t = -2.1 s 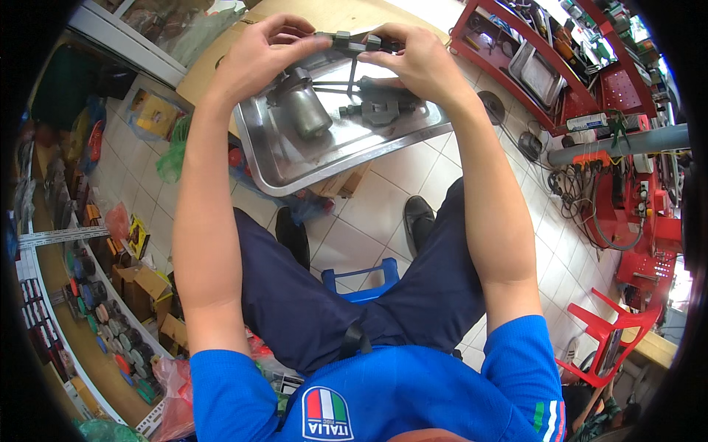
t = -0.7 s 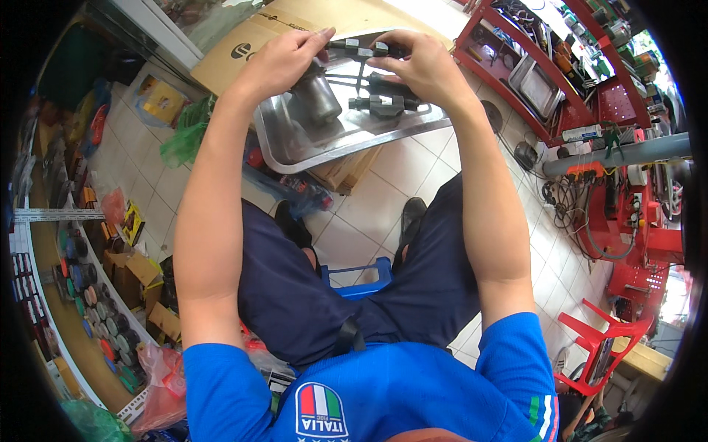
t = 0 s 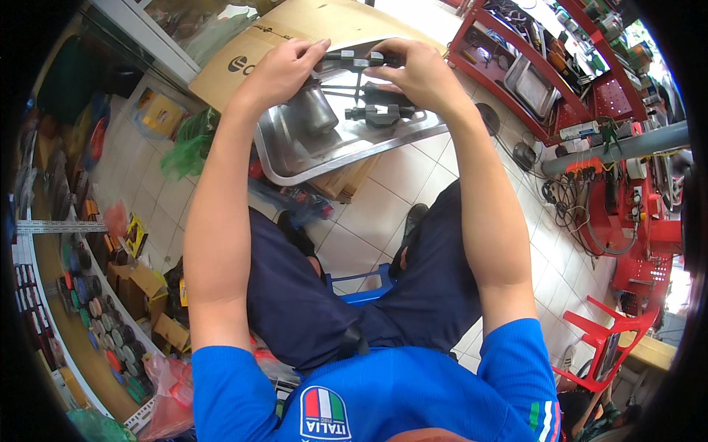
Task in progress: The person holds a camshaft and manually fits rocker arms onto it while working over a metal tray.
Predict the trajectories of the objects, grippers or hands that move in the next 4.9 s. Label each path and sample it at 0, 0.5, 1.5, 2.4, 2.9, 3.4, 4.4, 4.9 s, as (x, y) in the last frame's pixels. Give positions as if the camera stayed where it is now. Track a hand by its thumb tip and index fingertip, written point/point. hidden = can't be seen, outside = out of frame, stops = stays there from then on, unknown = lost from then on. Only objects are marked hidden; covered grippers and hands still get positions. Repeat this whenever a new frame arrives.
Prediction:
left hand: (329, 46)/(317, 61) (327, 53)/(324, 49) (322, 48)/(317, 59) (326, 49)/(318, 62) (327, 51)/(323, 53) (332, 52)/(325, 49) (335, 44)/(324, 66) (331, 41)/(321, 61)

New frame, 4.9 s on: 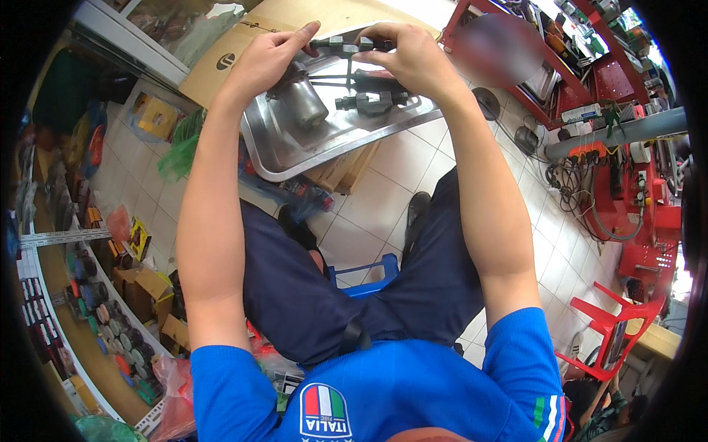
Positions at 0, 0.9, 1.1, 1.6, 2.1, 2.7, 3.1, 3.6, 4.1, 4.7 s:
left hand: (315, 31)/(308, 52) (321, 45)/(315, 40) (321, 34)/(319, 37) (322, 51)/(320, 44) (334, 53)/(333, 38) stops
right hand: (356, 57)/(362, 43) (360, 57)/(365, 40) (360, 57)/(364, 39) (359, 60)/(363, 42) (352, 53)/(359, 38) (375, 32)/(379, 31) (373, 28)/(376, 26) (376, 29)/(380, 25) (372, 32)/(374, 27) (373, 35)/(375, 29)

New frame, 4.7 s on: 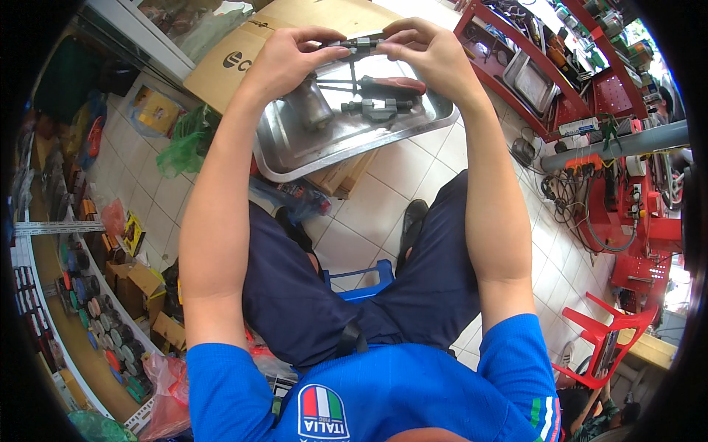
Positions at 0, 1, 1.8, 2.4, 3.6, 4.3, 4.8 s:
right hand: (384, 42)/(387, 36) (380, 45)/(384, 46) (375, 59)/(378, 50) stops

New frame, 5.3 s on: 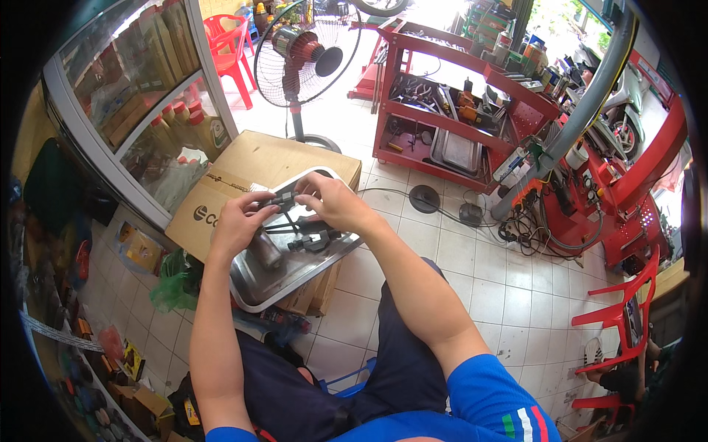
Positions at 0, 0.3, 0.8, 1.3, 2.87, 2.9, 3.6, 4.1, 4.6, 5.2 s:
right hand: (300, 200)/(302, 194) (299, 201)/(303, 195) (296, 209)/(299, 196) stops

